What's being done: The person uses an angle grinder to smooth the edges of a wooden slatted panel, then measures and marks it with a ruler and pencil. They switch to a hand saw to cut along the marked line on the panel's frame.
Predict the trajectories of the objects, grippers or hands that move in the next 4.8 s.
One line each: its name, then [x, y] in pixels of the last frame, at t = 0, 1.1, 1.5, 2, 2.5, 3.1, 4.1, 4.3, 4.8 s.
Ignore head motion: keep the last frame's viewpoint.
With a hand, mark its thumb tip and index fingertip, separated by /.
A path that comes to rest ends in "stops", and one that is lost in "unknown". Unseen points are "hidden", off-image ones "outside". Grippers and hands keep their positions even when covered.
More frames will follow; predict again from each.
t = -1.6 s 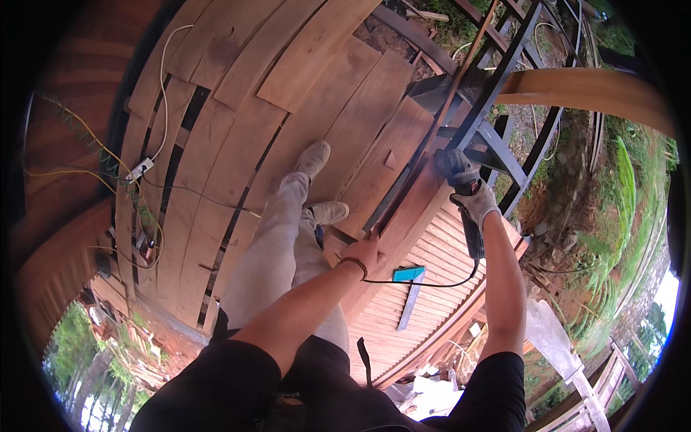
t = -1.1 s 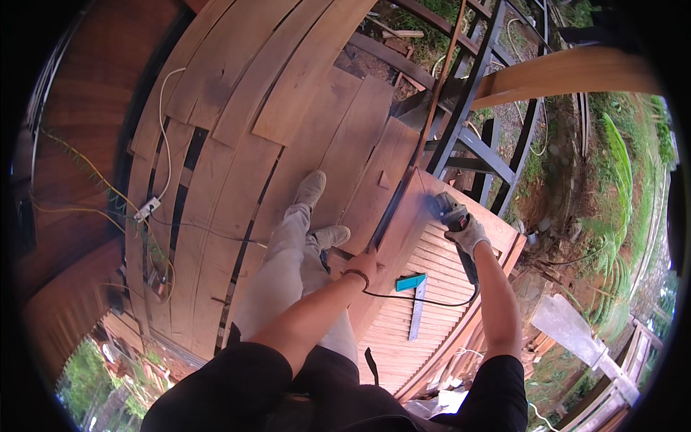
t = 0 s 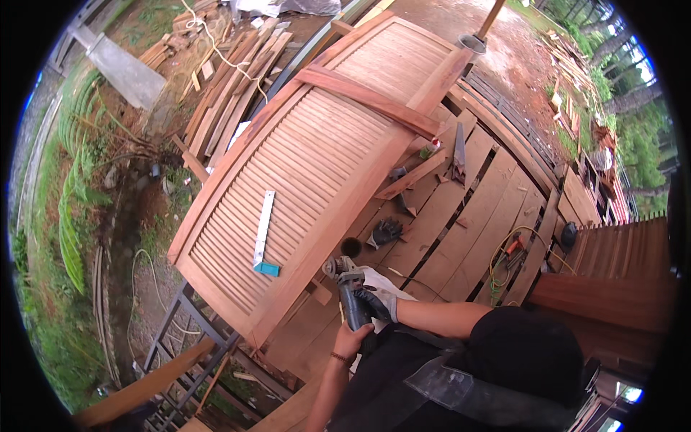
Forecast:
black corded angle grinder: [351, 292] [549, 221] [566, 199] [568, 136] [542, 81] [512, 43] [473, 52] [466, 53] [466, 52]
left hand: [371, 325]/[366, 321] [549, 249]/[538, 241] [566, 216]/[551, 214] [571, 151]/[558, 147] [553, 99]/[538, 96] [527, 106]/[519, 106] [515, 87]/[514, 88] stops
right hand: [353, 291]/[345, 290] [551, 225]/[539, 218] [570, 204]/[558, 197] [573, 141]/[562, 136] [538, 77]/[535, 80] [509, 41]/[506, 43] [474, 57]/[471, 55] [467, 59]/[463, 57] [467, 58]/[464, 56]

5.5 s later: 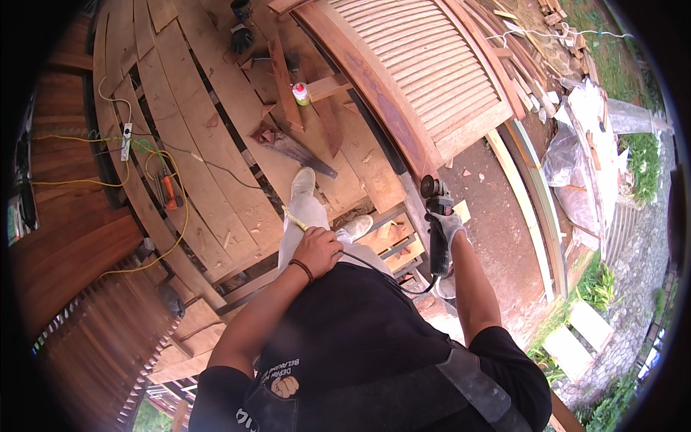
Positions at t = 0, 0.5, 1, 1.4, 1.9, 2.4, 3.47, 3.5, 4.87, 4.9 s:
black corded angle grinder: [441, 220] [439, 215] [444, 203] [447, 194] [439, 214] [446, 254] [468, 146] [466, 142] [477, 131] [478, 130]
left hand: [339, 254]/[339, 250] [339, 253]/[337, 249] [337, 249]/[335, 244] [338, 249]/[336, 245] [335, 251]/[335, 247] [287, 227]/[287, 222] [314, 40]/[318, 38] [312, 33]/[316, 30] [411, 5]/outside [411, 5]/outside
right hand: [428, 213]/[434, 216] [429, 207]/[434, 211] [433, 194]/[439, 198] [436, 186]/[442, 189] [427, 209]/[434, 212] [445, 234]/[444, 239] [479, 130]/[471, 139] [477, 126]/[470, 136] [487, 122]/[488, 134] [487, 122]/[489, 134]

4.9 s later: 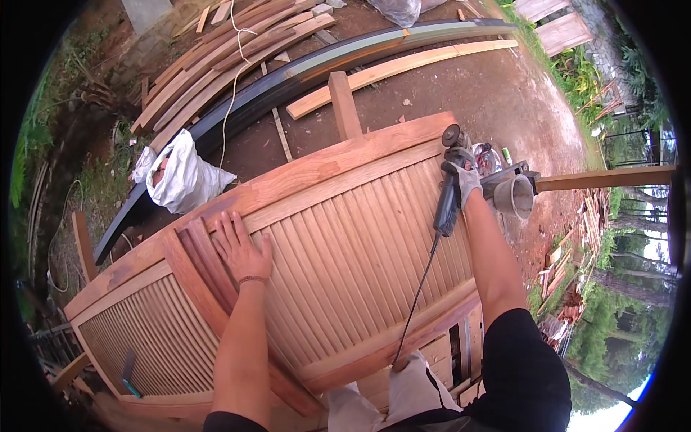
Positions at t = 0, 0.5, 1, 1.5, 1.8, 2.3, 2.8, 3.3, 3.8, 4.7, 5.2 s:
black corded angle grinder: [450, 181] [455, 179] [455, 179] [458, 167] [458, 160] [462, 151] [461, 158] [461, 187] [407, 357] [447, 405] [316, 423]
right hand: [444, 165]/[452, 163] [449, 159]/[456, 160] [448, 159]/[455, 161] [453, 149]/[459, 153] [452, 140]/[458, 143] [455, 132]/[461, 137] [453, 140]/[459, 144] [451, 167]/[457, 170] [417, 329]/[399, 325] [437, 394]/[432, 388] [365, 403]/[363, 399]

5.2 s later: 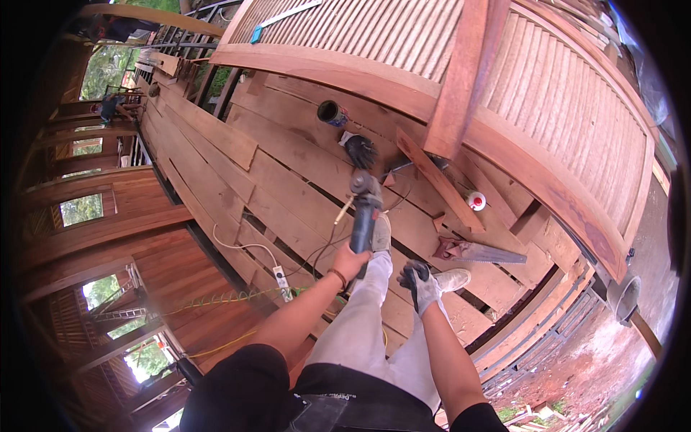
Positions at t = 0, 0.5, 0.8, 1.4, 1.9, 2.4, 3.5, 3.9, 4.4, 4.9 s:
black corded angle grinder: [365, 214] [365, 131] [372, 131] [373, 144] stops
hand saw with wooden handle: [478, 253] [478, 253] [478, 253] [478, 256] [499, 278] [507, 341] [609, 338] [620, 280] [610, 290] [610, 287]
left hand: [371, 253]/[363, 247] [374, 152]/[365, 152] [380, 155]/[365, 152] [366, 224]/[363, 212] [367, 251]/[368, 245] [474, 340]/[492, 329] [598, 242]/[600, 232] [601, 236]/[598, 235] stops
right hand: [409, 269]/[409, 266] [423, 297]/[424, 290] [428, 285]/[432, 280] [439, 256]/[457, 256] [472, 289]/[480, 293] [447, 349]/[461, 346] [576, 380]/[579, 375] [605, 337]/[603, 329] [599, 339]/[600, 331] [595, 337]/[601, 328]

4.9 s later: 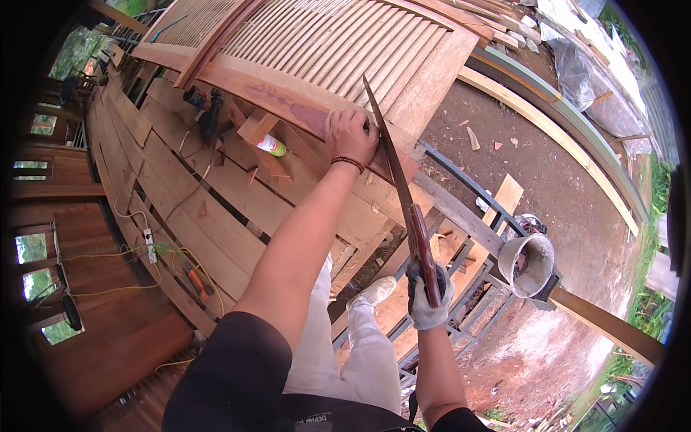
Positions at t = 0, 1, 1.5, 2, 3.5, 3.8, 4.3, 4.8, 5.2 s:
hand saw with wooden handle: [404, 192] [411, 234] [403, 195] [397, 159] [386, 139] [390, 140] [384, 149] [388, 152] [405, 169]
left hand: [371, 125]/[364, 128] [371, 125]/[364, 127] [373, 124]/[366, 127] [371, 123]/[364, 125] [365, 119]/[359, 117] [365, 124]/[358, 119] [360, 130]/[352, 125] [361, 120]/[354, 117] [363, 117]/[358, 118]
right hand: [415, 286]/[424, 271] [416, 311]/[416, 306] [414, 277]/[417, 269] [408, 239]/[410, 233] [399, 213]/[401, 211] [397, 222]/[398, 213] [385, 232]/[390, 218] [399, 233]/[401, 232] [411, 249]/[412, 245]

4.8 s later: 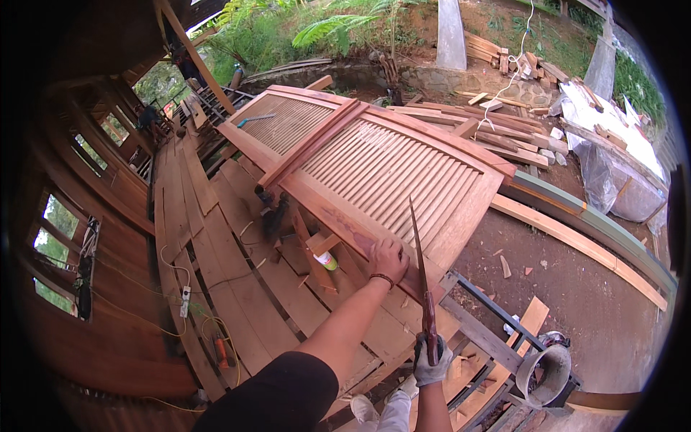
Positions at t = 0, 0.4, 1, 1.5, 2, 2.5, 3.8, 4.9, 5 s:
hand saw with wooden handle: [423, 281] [435, 295] [430, 313] [436, 349] [437, 353] [435, 312] [433, 288] [430, 359] [432, 339]
right hand: [423, 343]/[425, 343] [431, 357]/[432, 354] [428, 378]/[430, 374] [430, 410]/[432, 404] [430, 404]/[434, 396] [433, 376]/[436, 370] [429, 358]/[431, 351] [435, 413]/[426, 405] [433, 400]/[428, 392]

